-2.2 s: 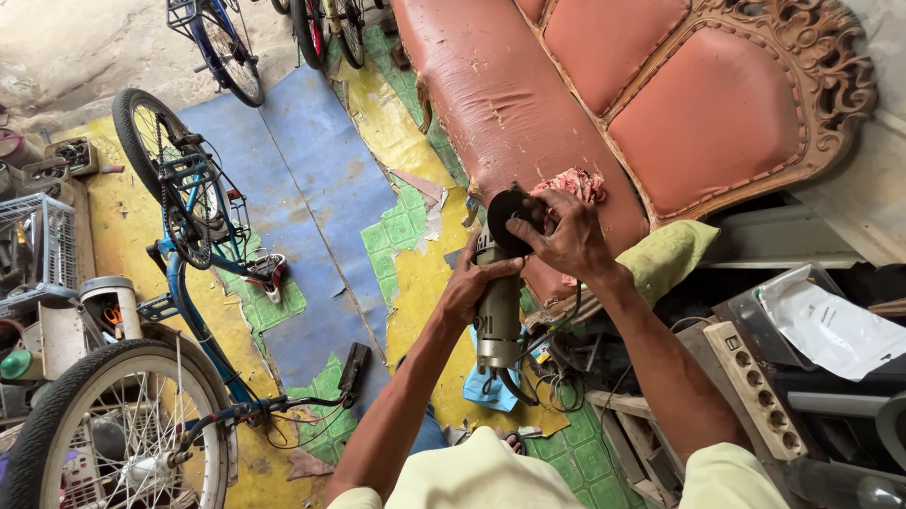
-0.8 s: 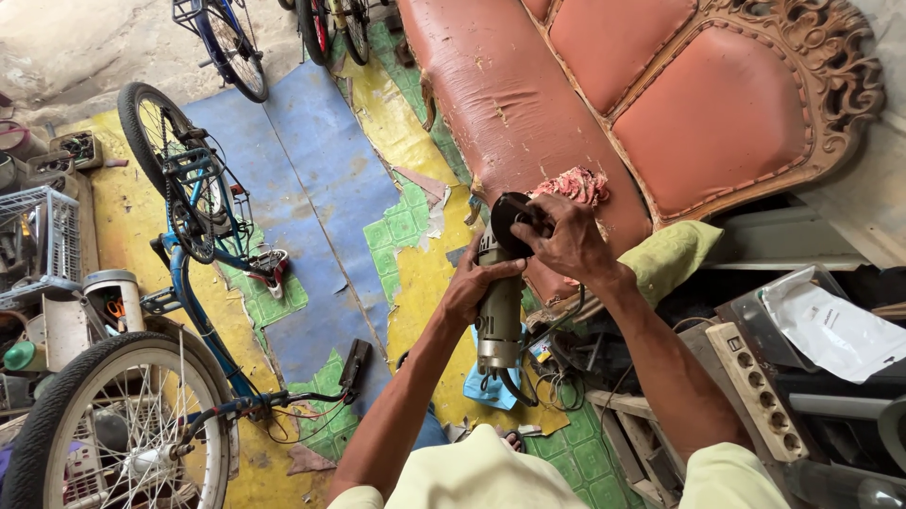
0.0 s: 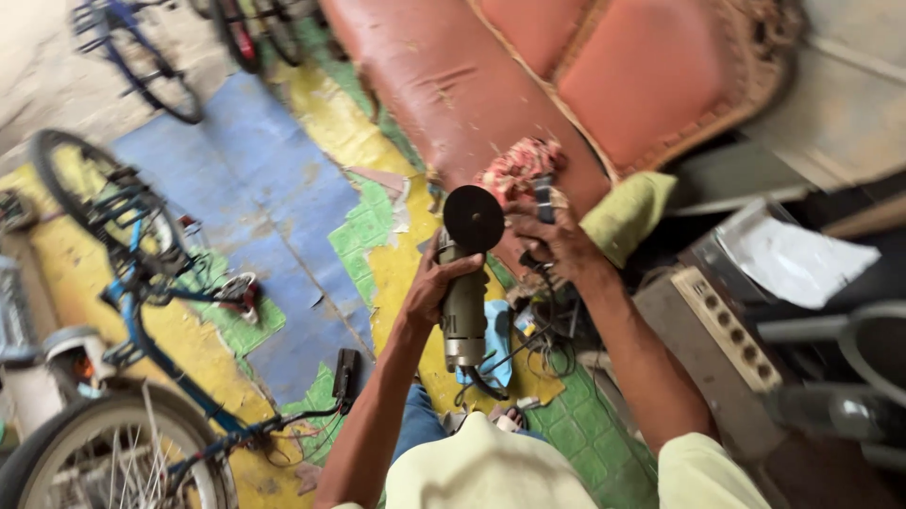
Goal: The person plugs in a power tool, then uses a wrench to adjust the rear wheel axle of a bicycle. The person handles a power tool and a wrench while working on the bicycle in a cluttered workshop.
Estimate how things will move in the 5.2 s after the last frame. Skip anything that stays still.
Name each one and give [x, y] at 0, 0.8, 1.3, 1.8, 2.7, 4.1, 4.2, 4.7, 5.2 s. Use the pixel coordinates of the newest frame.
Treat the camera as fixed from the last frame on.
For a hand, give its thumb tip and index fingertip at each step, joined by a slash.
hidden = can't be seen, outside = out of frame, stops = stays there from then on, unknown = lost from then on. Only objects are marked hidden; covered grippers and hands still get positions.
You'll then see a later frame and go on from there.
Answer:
grey-green angle grinder with cord: [463, 300] [557, 347] [569, 362] [562, 356] [528, 308] [437, 292] stops
black cutting disc: [473, 219] [648, 308] [693, 362] [699, 355] [699, 355] hidden hidden hidden hidden
flat black grinder wrench: [544, 202] hidden hidden [704, 387] [598, 222] [454, 222] [454, 220] [451, 224] [459, 224]
left hand: [478, 262]/[449, 223] [590, 334]/[585, 304] [604, 352]/[598, 319] [595, 341]/[590, 306] [558, 286]/[550, 252] [445, 263]/[419, 230] [446, 263]/[424, 228] [450, 268]/[425, 235] [454, 271]/[429, 232]
right hand: [517, 225]/[514, 212] [657, 329]/[656, 331] [695, 369]/[690, 372] [683, 349]/[678, 352] [565, 240]/[563, 240] [439, 231]/[435, 210] [440, 230]/[437, 209] [442, 241]/[435, 218] [447, 244]/[444, 216]

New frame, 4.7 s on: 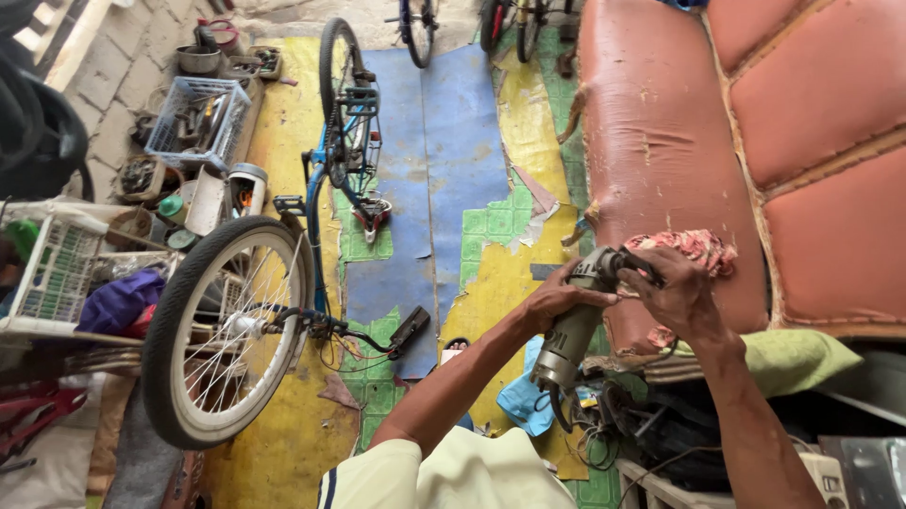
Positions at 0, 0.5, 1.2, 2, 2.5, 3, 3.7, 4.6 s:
grey-green angle grinder with cord: [575, 320] [579, 317] [580, 320] [585, 319] [587, 321] [591, 321] stops
flat black grinder wrench: [640, 264] [649, 269] [648, 275] [654, 277] [656, 273] [659, 276] [665, 283] [657, 280]
left hand: [610, 300]/[593, 260] [615, 305]/[602, 260] [617, 310]/[600, 263] [626, 310]/[610, 265] [626, 312]/[610, 267] [632, 312]/[617, 269] [640, 316]/[626, 274] [634, 315]/[619, 272]
right hand: [622, 274]/[628, 251] [626, 279]/[638, 254] [629, 279]/[641, 263] [636, 280]/[651, 274] [639, 275]/[655, 277] [640, 287]/[659, 264] [647, 286]/[660, 277] [643, 281]/[655, 281]

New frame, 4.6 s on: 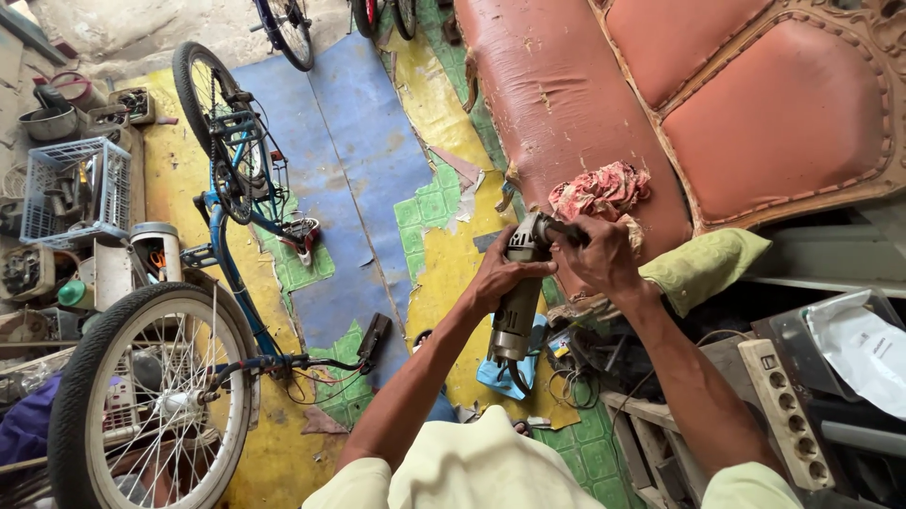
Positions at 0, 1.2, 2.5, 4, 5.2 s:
grey-green angle grinder with cord: [521, 290] [524, 291] [487, 236] [486, 294] [476, 199]
left hand: [552, 270]/[532, 231] [558, 273]/[540, 232] [499, 197]/[483, 185] [492, 219]/[518, 252] [429, 125]/[460, 141]
right hand: [553, 234]/[566, 230] [557, 235]/[571, 232] [536, 378]/[524, 362] [515, 309]/[525, 311] [515, 327]/[501, 317]

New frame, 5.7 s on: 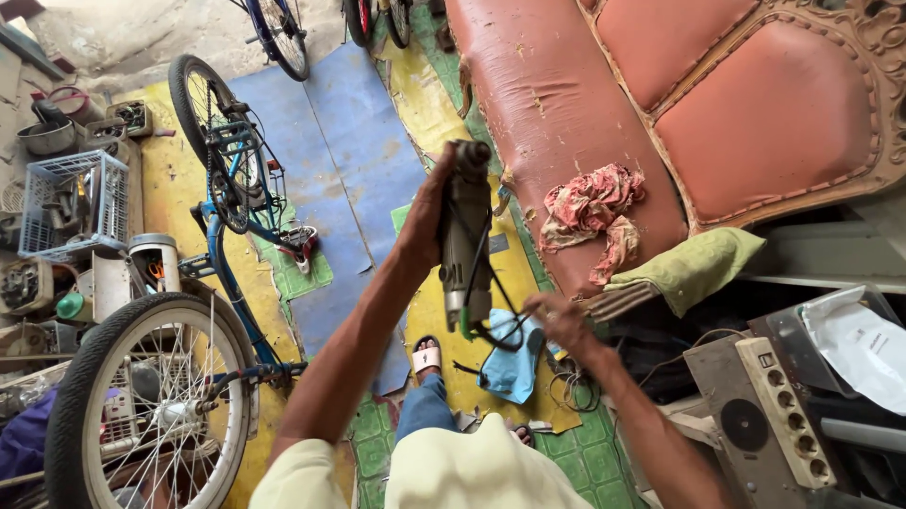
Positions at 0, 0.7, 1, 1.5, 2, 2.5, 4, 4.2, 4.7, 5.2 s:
grey-green angle grinder with cord: [466, 233] [480, 316] [495, 318] [448, 226] [450, 226] [465, 261] [504, 299] [510, 301] [515, 299] [564, 314]
flat black grinder wrench: hidden hidden hidden hidden hidden hidden [489, 233] [475, 249] [487, 247] [546, 296]
left hand: [446, 150]/[477, 173] [510, 234]/[508, 291] [516, 246]/[518, 287] [402, 157]/[452, 185] [377, 168]/[432, 171] [419, 194]/[470, 205] [463, 226]/[511, 249] [467, 225]/[514, 248] [476, 224]/[520, 242] [562, 279]/[566, 260]
right hand: [524, 309]/[521, 303] [546, 231]/[543, 205] [538, 260]/[529, 252] [511, 314]/[494, 305] [491, 336]/[479, 316] [515, 329]/[515, 320] [536, 262]/[530, 259] [537, 261]/[531, 250] [559, 267]/[549, 245] [541, 340]/[563, 290]

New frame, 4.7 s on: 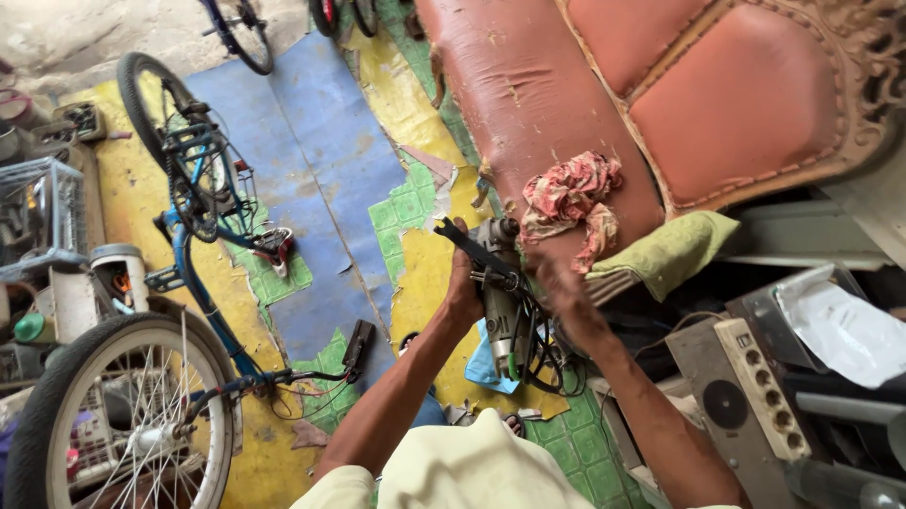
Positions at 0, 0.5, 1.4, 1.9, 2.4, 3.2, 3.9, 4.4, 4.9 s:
grey-green angle grinder with cord: [500, 297] [549, 309] [655, 406] [705, 493] outside outside outside hidden hidden
flat black grinder wrench: [469, 246] [531, 292] hidden hidden hidden hidden hidden hidden hidden
left hand: [456, 223]/[503, 239] [546, 275]/[548, 254] [685, 382]/[666, 343] [691, 461]/[682, 433] [677, 428]/[653, 426] [670, 428]/[642, 425] [639, 396]/[623, 400] [626, 355]/[607, 366] [587, 320]/[574, 331]
right hand: [543, 264]/[532, 241] [528, 336]/[547, 284] [628, 411]/[657, 387] [704, 477]/[714, 481] outside outside outside [789, 459]/[788, 483] [657, 396]/[657, 406]

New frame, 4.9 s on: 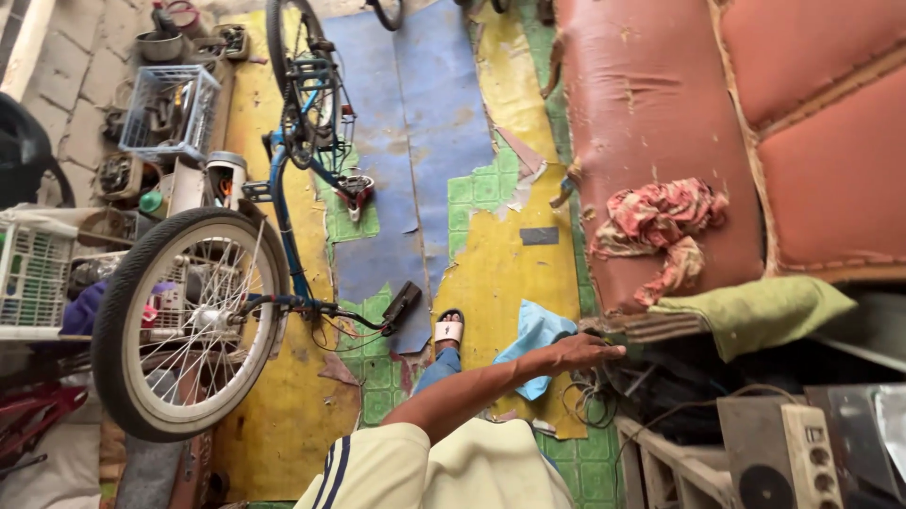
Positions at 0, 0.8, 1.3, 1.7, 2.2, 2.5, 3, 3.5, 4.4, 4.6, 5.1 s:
left hand: [635, 350]/[618, 358] [478, 192]/[479, 208] [395, 134]/[400, 153] [360, 80]/[369, 96] [387, 26]/[394, 43] [347, 6]/[353, 22] outside/[253, 13] outside/[251, 25] [293, 50]/[306, 78] [319, 99]/[336, 127] [388, 218]/[406, 231]
right hand: [690, 457]/[686, 468] [552, 294]/[554, 302] [449, 159]/[452, 154] [403, 81]/[404, 75] [424, 23]/[422, 21] [407, 4]/[403, 2] outside outside [316, 32]/[311, 40] [328, 74]/[324, 83] [379, 192]/[376, 201]

